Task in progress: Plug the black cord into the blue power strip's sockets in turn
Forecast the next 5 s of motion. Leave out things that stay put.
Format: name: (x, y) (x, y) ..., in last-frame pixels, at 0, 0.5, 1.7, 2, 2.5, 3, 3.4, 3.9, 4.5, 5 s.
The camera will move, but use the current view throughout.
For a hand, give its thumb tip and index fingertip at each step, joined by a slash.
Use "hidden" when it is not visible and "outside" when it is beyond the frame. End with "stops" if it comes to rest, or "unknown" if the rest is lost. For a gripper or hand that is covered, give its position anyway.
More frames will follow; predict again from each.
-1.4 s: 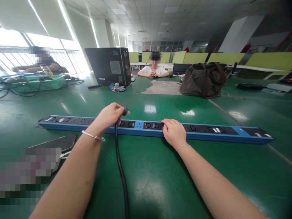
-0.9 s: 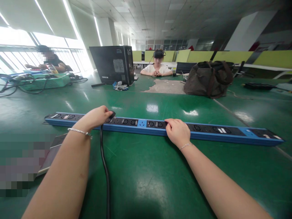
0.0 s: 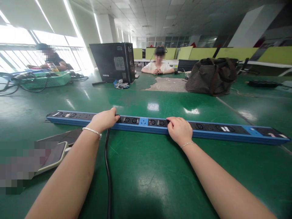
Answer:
black power cord with plug: (117, 117) (117, 118) (98, 110) (89, 110) (141, 117) (142, 118) (142, 118) (145, 120) (142, 122) (142, 122)
left hand: (118, 116)/(114, 116) (119, 116)/(116, 116) (100, 108)/(95, 109) (87, 107)/(83, 110) (141, 115)/(137, 116) (144, 116)/(139, 117) (142, 116)/(138, 118) (146, 118)/(140, 118) (137, 113)/(136, 118) (139, 126)/(141, 117)
right hand: (171, 122)/(167, 120) (171, 122)/(167, 120) (171, 122)/(167, 120) (171, 122)/(167, 120) (171, 122)/(167, 120) (171, 122)/(166, 120) (171, 122)/(166, 120) (171, 122)/(166, 120) (168, 122)/(164, 118) (142, 127)/(140, 118)

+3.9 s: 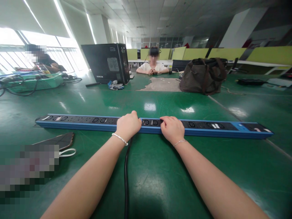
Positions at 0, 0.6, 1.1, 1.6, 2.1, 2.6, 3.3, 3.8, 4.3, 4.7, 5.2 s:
black power cord with plug: (139, 120) (136, 122) (136, 122) (136, 124) (137, 122) (137, 122) (172, 117) (166, 120) (165, 122) stops
left hand: (140, 119)/(135, 118) (130, 114)/(130, 119) (133, 127)/(135, 118) (134, 127)/(135, 118) (134, 127)/(135, 118) (136, 127)/(135, 119) (139, 129)/(134, 117) stops
right hand: (164, 122)/(160, 120) (162, 122)/(158, 118) (135, 127)/(134, 119) (136, 126)/(134, 119) (138, 126)/(134, 120) (138, 124)/(134, 117) (170, 120)/(169, 112) (165, 122)/(164, 115) (165, 126)/(162, 118) (165, 126)/(164, 119) (166, 125)/(165, 122)

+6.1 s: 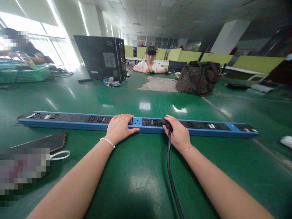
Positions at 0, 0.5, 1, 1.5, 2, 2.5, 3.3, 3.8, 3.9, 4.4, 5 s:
black power cord with plug: (165, 122) (177, 113) (186, 118) (201, 119) (201, 122) stops
right hand: (165, 126)/(164, 119) (177, 119)/(177, 109) (186, 121)/(186, 114) (202, 122)/(201, 116) (202, 123)/(201, 117) (203, 126)/(200, 119) stops

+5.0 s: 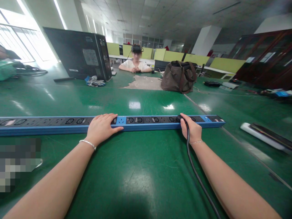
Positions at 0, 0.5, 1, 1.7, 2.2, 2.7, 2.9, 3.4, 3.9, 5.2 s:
black power cord with plug: (180, 117) (205, 112) (203, 115) (200, 117) (200, 118) (200, 118) (201, 117) (205, 117) (210, 116) (207, 117)
right hand: (182, 120)/(180, 114) (210, 114)/(209, 110) (206, 117)/(204, 113) (203, 119)/(201, 114) (203, 120)/(202, 115) stops

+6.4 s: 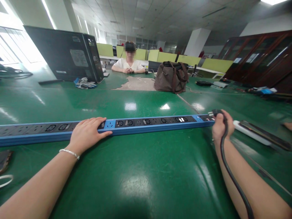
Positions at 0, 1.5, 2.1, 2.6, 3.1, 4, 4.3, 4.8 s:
black power cord with plug: (216, 113) (193, 117) (193, 117) (193, 117) (187, 115) (173, 118) stops
right hand: (220, 115)/(223, 111) (195, 120)/(195, 114) (195, 120)/(196, 114) (195, 119)/(194, 117) (191, 116)/(189, 112) (174, 119)/(173, 114) (174, 121)/(171, 114) (173, 121)/(172, 114)

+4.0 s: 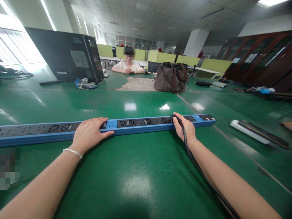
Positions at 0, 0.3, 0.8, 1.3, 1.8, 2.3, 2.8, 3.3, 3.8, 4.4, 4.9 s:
black power cord with plug: (172, 117) (172, 118) (172, 118) (172, 118) (173, 118) (174, 116) (199, 114) (194, 115) stops
right hand: (174, 118)/(173, 114) (174, 120)/(171, 114) (173, 121)/(172, 114) (174, 121)/(173, 115) (173, 120)/(173, 116) (178, 117)/(176, 114) (201, 114)/(200, 113) (196, 115)/(195, 114) (195, 117)/(194, 116) stops

